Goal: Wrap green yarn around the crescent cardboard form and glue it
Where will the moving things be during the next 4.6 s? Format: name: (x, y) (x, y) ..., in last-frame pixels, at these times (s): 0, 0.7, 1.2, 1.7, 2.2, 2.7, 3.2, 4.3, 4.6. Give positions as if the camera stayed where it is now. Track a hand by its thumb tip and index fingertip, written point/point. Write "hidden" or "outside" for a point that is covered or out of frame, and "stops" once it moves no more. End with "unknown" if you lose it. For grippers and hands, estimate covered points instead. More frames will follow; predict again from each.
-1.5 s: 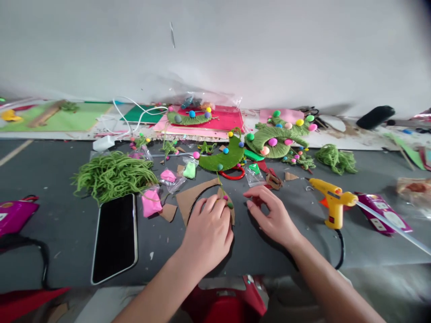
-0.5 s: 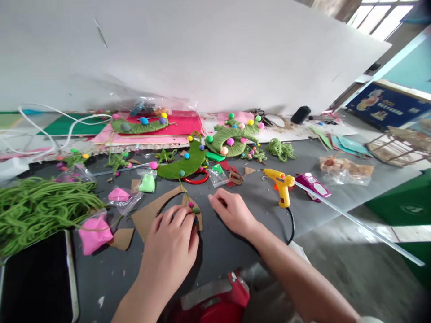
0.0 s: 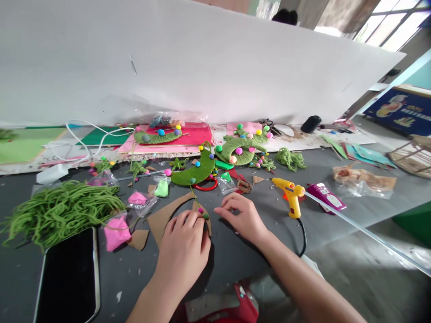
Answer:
green yarn-wrapped crescent with colored balls: (197, 171) (197, 171) (196, 171) (191, 164) (201, 171) stops
left hand: (202, 229)/(206, 228) (204, 228)/(206, 229) (204, 228)/(205, 228) (204, 229)/(204, 228) (202, 232)/(206, 227) (205, 238)/(206, 223) (202, 235)/(205, 221) (214, 235)/(206, 228) (218, 230)/(207, 225)
right hand: (220, 206)/(223, 214) (221, 207)/(224, 213) (215, 178)/(211, 171) (210, 162)/(200, 151) (220, 167)/(220, 160) (192, 191)/(185, 190) (191, 191)/(185, 191) (189, 195)/(184, 196) (194, 190)/(188, 191)

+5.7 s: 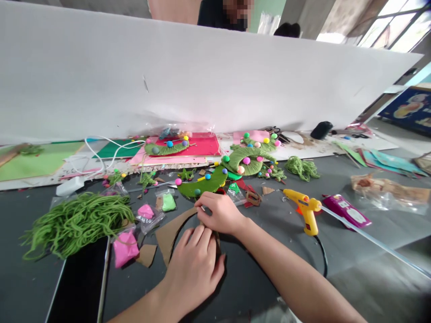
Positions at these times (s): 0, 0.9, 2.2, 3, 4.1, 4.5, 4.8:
large bundle of green yarn strands: (79, 222) (79, 222) (77, 216) (82, 204) stops
right hand: (200, 208)/(196, 210) (197, 211)/(193, 212) (99, 205)/(88, 192) (156, 217)/(159, 216) (216, 167)/(218, 162) (213, 161)/(214, 155) (214, 165)/(213, 158)

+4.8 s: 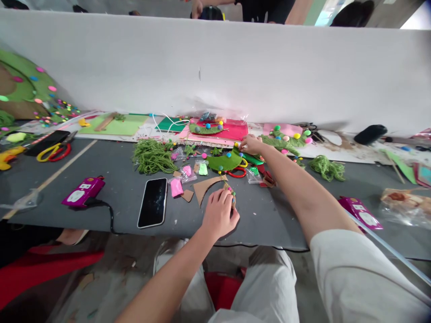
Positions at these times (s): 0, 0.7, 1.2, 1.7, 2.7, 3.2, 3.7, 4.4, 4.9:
yellow pencil with purple dots: hidden hidden hidden hidden hidden (258, 197) (240, 190) (248, 167) (252, 164)
right hand: (241, 148)/(242, 143) (239, 148)/(239, 143) (238, 151)/(238, 145) (242, 153)/(240, 151) (240, 137)/(238, 135) (249, 169)/(248, 169) (245, 193)/(240, 191) (253, 175)/(257, 179) (237, 180)/(242, 180)

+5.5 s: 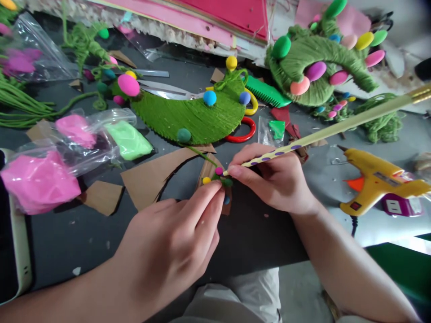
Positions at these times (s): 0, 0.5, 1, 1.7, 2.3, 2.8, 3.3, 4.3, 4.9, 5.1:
yellow pencil with purple dots: (317, 136) (316, 137) (314, 140) (314, 135) (305, 121) (304, 119) (305, 122) (310, 131) (327, 185) (324, 180)
right hand: (232, 173)/(233, 176) (232, 176)/(231, 179) (231, 176)/(231, 180) (230, 175)/(232, 179) (227, 172)/(231, 174) (227, 171)/(231, 175) (228, 173)/(230, 176) (230, 174)/(234, 178) (245, 200)/(259, 193) (242, 193)/(255, 193)

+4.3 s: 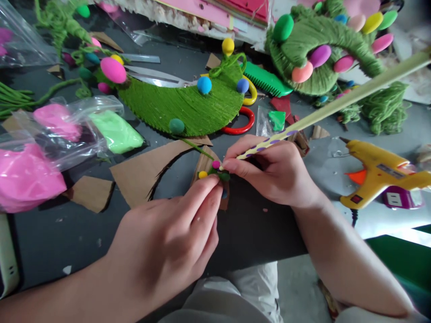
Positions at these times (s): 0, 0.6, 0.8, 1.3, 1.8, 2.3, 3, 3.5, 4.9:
yellow pencil with purple dots: (313, 118) (330, 177) (327, 171) (323, 174) (319, 173) (320, 170) (320, 169) (319, 168) (321, 244)
right hand: (226, 167)/(230, 172) (242, 194)/(257, 187) (239, 188)/(253, 187) (237, 194)/(247, 188) (236, 194)/(247, 188) (235, 194)/(247, 188) (235, 194)/(246, 190) (235, 194)/(247, 189) (238, 203)/(245, 203)

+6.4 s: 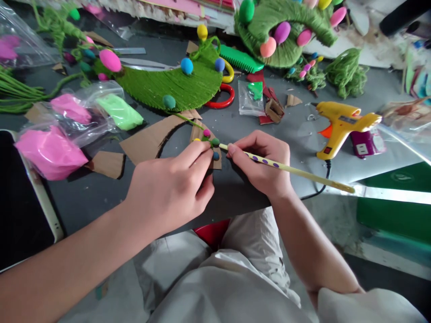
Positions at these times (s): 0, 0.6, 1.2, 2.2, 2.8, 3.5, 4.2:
yellow pencil with purple dots: (284, 168) (285, 170) (283, 171) (279, 195) (268, 195) (261, 201) (261, 199)
left hand: (207, 174)/(212, 153) (208, 175)/(212, 152) (207, 174)/(213, 152) (197, 170)/(214, 156) (201, 158)/(213, 154) stops
right hand: (230, 151)/(233, 155) (229, 151)/(233, 156) (228, 152)/(233, 157) (227, 172)/(231, 174) (225, 170)/(227, 170) (221, 175)/(223, 177) (223, 172)/(224, 175)

